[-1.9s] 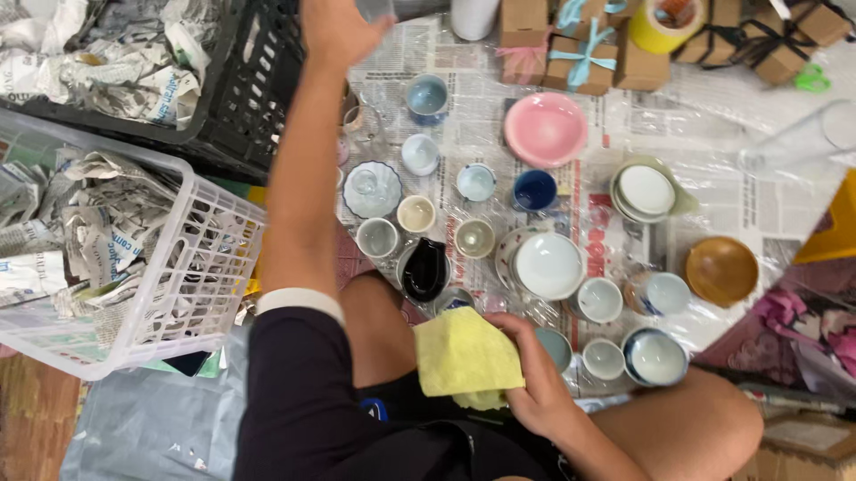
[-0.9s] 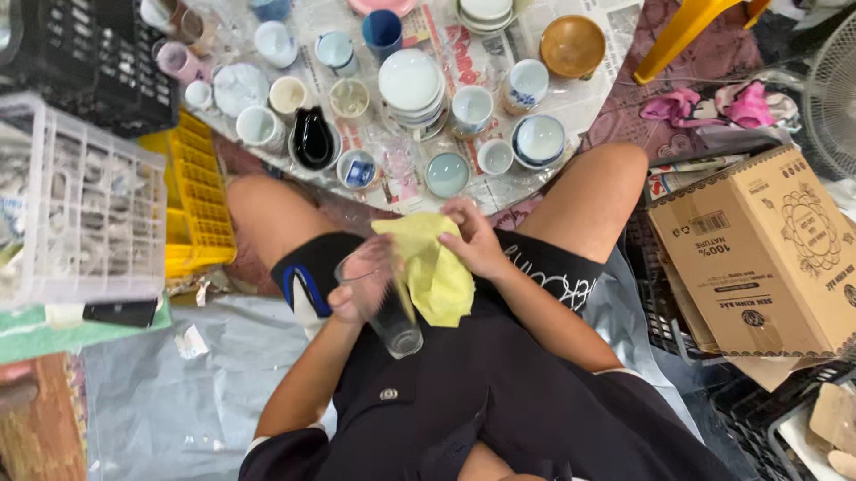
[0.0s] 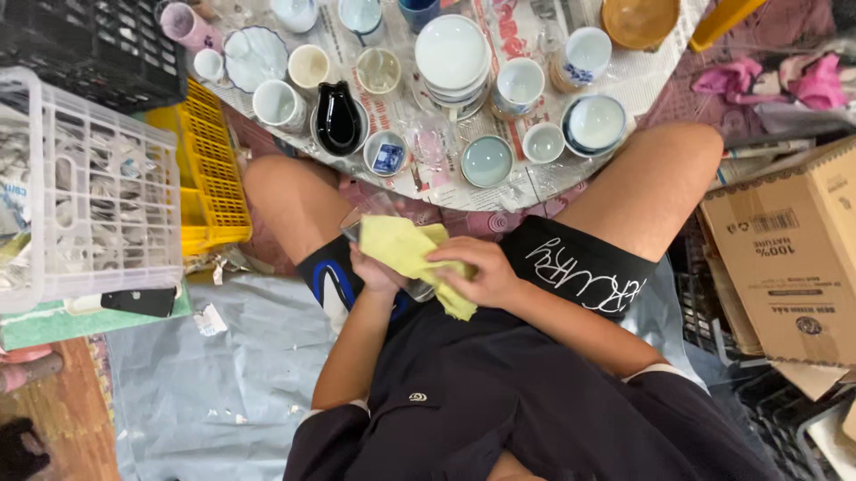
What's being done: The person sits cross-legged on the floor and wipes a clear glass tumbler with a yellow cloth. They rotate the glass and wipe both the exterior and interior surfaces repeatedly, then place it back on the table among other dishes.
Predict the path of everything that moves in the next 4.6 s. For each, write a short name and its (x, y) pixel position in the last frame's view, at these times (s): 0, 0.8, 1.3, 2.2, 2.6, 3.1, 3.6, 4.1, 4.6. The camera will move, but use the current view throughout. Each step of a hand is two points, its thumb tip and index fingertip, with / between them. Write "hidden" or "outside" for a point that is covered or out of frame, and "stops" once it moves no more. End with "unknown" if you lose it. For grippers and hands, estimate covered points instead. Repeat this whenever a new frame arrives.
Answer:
clear glass tumbler: (385, 250) (397, 243) (404, 241) (382, 233) (398, 236) (404, 236) (409, 235) (486, 247) (489, 262)
yellow cloth: (419, 258) (441, 247) (455, 249) (448, 258) (492, 227) (388, 246) (429, 256) (483, 273) (501, 280)
left hand: (347, 237)/(382, 196) (360, 239)/(400, 194) (373, 243)/(408, 199) (354, 246)/(391, 193) (364, 242)/(399, 194) (386, 243)/(421, 214) (408, 243)/(428, 208) (480, 296)/(482, 213) (515, 299)/(518, 217)
right hand: (440, 278)/(430, 258) (465, 247)/(474, 219) (476, 235)/(483, 233) (455, 299)/(451, 280) (511, 203)/(504, 187) (415, 328)/(393, 300) (430, 287)/(441, 217) (486, 290)/(460, 229) (503, 286)/(448, 232)

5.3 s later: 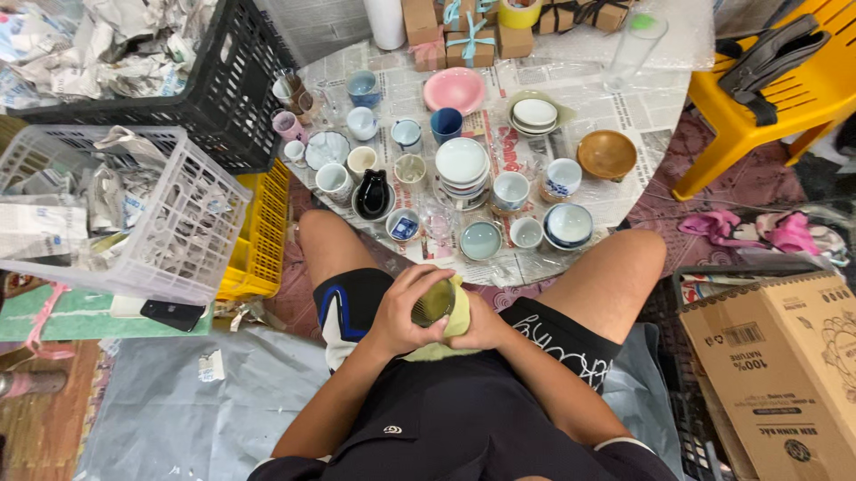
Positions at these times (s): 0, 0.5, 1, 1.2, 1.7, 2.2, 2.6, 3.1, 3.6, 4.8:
clear glass tumbler: (432, 303) (442, 304) (446, 321) (438, 318) (440, 286) (436, 283) (435, 275) (429, 290) (428, 280) (435, 272)
yellow cloth: (452, 321) (461, 291) (452, 333) (457, 334) (471, 290) (470, 296) (470, 283) (461, 300) (460, 294) (463, 277)
left hand: (445, 323)/(448, 274) (459, 322)/(452, 271) (459, 340)/(463, 292) (449, 344)/(456, 287) (418, 301)/(416, 251) (415, 271)/(424, 250) (412, 276)/(417, 244) (406, 301)/(409, 258) (408, 280)/(410, 242) (420, 274)/(413, 238)
right hand: (447, 341)/(432, 298) (444, 323)/(444, 283) (447, 347)/(437, 310) (448, 353)/(429, 302) (471, 302)/(483, 265) (458, 303)/(481, 268) (458, 303)/(480, 265) (466, 315)/(466, 284) (452, 307)/(468, 275) (460, 291)/(472, 259)

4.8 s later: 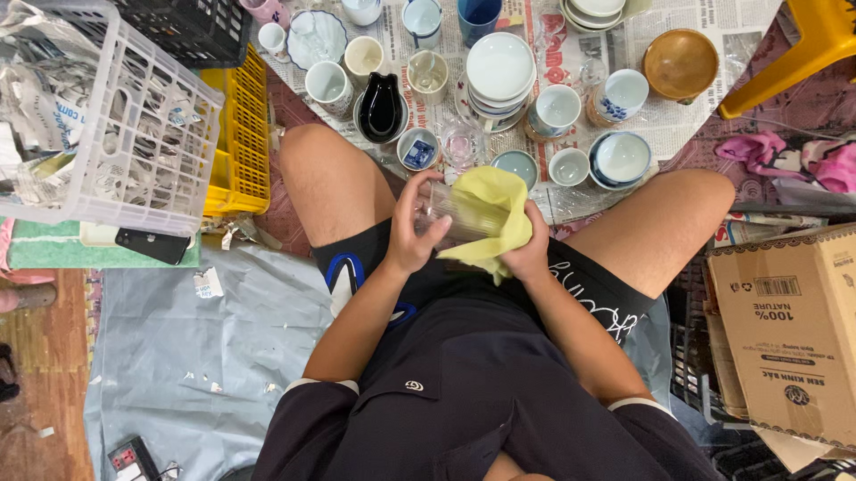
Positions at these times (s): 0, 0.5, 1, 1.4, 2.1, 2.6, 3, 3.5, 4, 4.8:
clear glass tumbler: (461, 214) (460, 245) (455, 223) (454, 223) (459, 228) (461, 231) (458, 209) (454, 207) (449, 219) (468, 210)
yellow cloth: (491, 218) (496, 238) (493, 227) (480, 227) (485, 235) (497, 225) (485, 223) (481, 219) (484, 225) (495, 210)
left hand: (448, 222)/(438, 174) (457, 270)/(450, 217) (446, 234)/(434, 180) (445, 231)/(433, 180) (450, 249)/(438, 190) (458, 252)/(444, 196) (431, 209)/(434, 169) (432, 204)/(431, 166) (445, 239)/(422, 166) (436, 214)/(439, 166)
right hand: (486, 234)/(503, 196) (514, 210)/(485, 198) (491, 247)/(502, 196) (479, 247)/(499, 215) (492, 250)/(492, 209) (518, 213)/(504, 186) (479, 242)/(503, 203) (473, 240)/(495, 200) (503, 203)/(482, 194) (501, 223)/(512, 201)

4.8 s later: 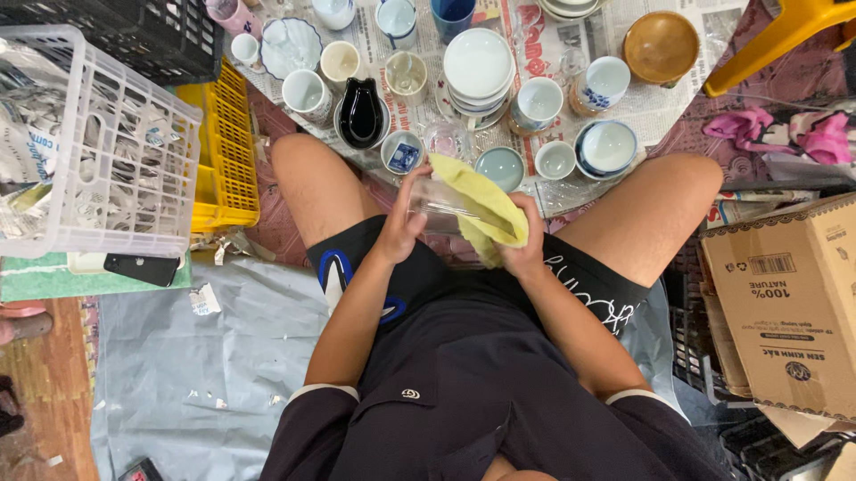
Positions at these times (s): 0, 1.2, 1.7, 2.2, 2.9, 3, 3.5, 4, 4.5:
clear glass tumbler: (457, 211) (470, 258) (455, 238) (452, 226) (458, 222) (460, 228) (455, 236) (456, 223) (453, 242)
yellow cloth: (484, 208) (464, 281) (462, 264) (466, 255) (477, 245) (477, 247) (471, 258) (473, 243) (467, 262)
left hand: (425, 217)/(425, 168) (440, 261)/(469, 213) (442, 256)/(469, 216) (443, 257)/(465, 209) (462, 258)/(463, 199) (458, 266)/(472, 204) (452, 273)/(475, 217) (466, 260)/(463, 199) (450, 283)/(476, 228)
right hand: (491, 221)/(501, 199) (493, 257)/(442, 238) (467, 268)/(442, 225) (451, 269)/(443, 231) (454, 262)/(458, 215) (453, 268)/(455, 220) (459, 278)/(447, 228) (449, 264)/(454, 212) (460, 285)/(442, 234)

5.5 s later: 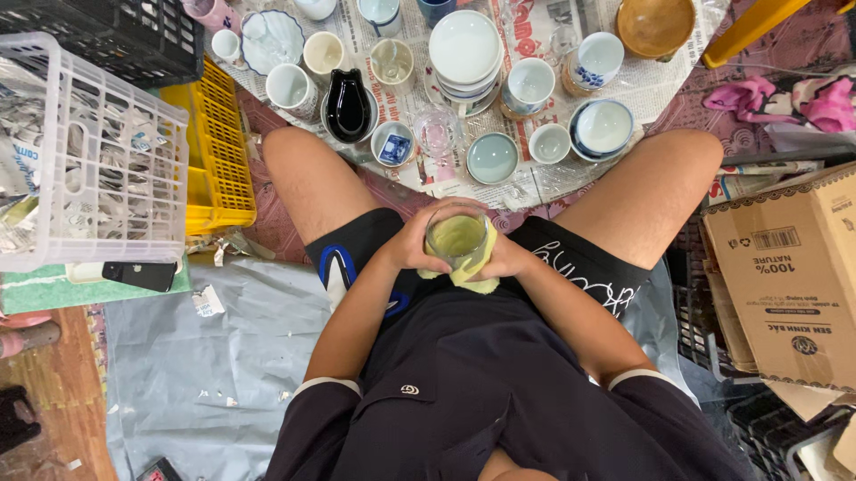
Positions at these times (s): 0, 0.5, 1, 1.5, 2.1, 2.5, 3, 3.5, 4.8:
clear glass tumbler: (457, 237) (456, 223) (447, 221) (408, 227) (425, 221) (430, 206) (440, 200) (448, 207) (492, 217)
yellow cloth: (469, 255) (470, 240) (467, 232) (446, 276) (443, 267) (450, 247) (448, 256) (461, 242) (522, 210)
left hand: (452, 274)/(475, 214) (460, 259)/(467, 200) (458, 252)/(454, 196) (384, 252)/(426, 192) (420, 246)/(446, 186) (436, 228)/(436, 172) (424, 227)/(436, 162) (455, 244)/(445, 171) (427, 189)/(459, 182)
right hand: (463, 277)/(442, 227) (455, 262)/(450, 206) (445, 262)/(443, 204) (463, 277)/(424, 253) (445, 278)/(427, 231) (441, 260)/(438, 224) (448, 264)/(439, 216) (443, 256)/(448, 211) (491, 216)/(486, 185)

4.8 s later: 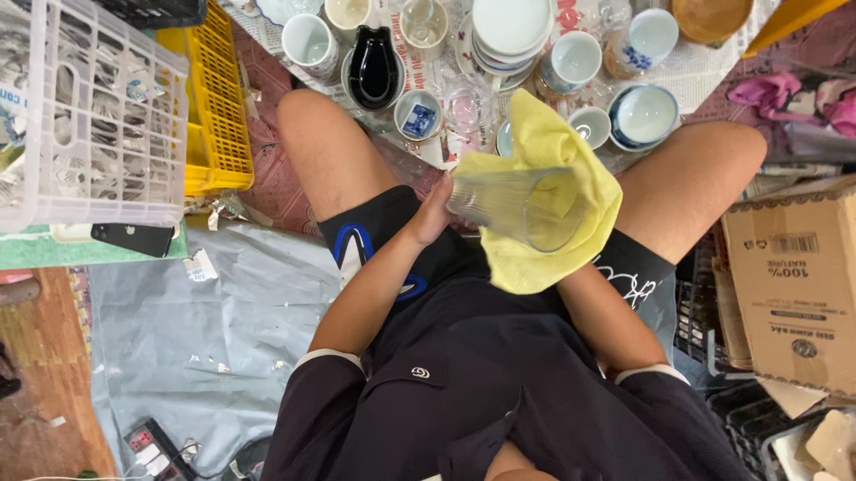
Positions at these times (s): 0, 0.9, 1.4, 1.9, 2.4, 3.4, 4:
clear glass tumbler: (515, 203) (475, 218) (483, 197) (478, 200) (478, 191) (479, 170) (479, 176)
yellow cloth: (548, 198) (476, 188) (519, 188) (525, 173) (445, 197) (502, 154) (500, 155)
left hand: (450, 168)/(482, 162) (429, 164)/(459, 160) (431, 187)/(441, 166) (431, 222)/(427, 180) (405, 167)/(428, 144) (429, 177)/(434, 140) (436, 180)/(439, 136)
right hand: (516, 202)/(511, 168) (478, 241)/(487, 182) (506, 222)/(524, 172) (518, 211)/(518, 176) (470, 215)/(460, 177) (487, 190)/(503, 136) (488, 205)/(504, 142)

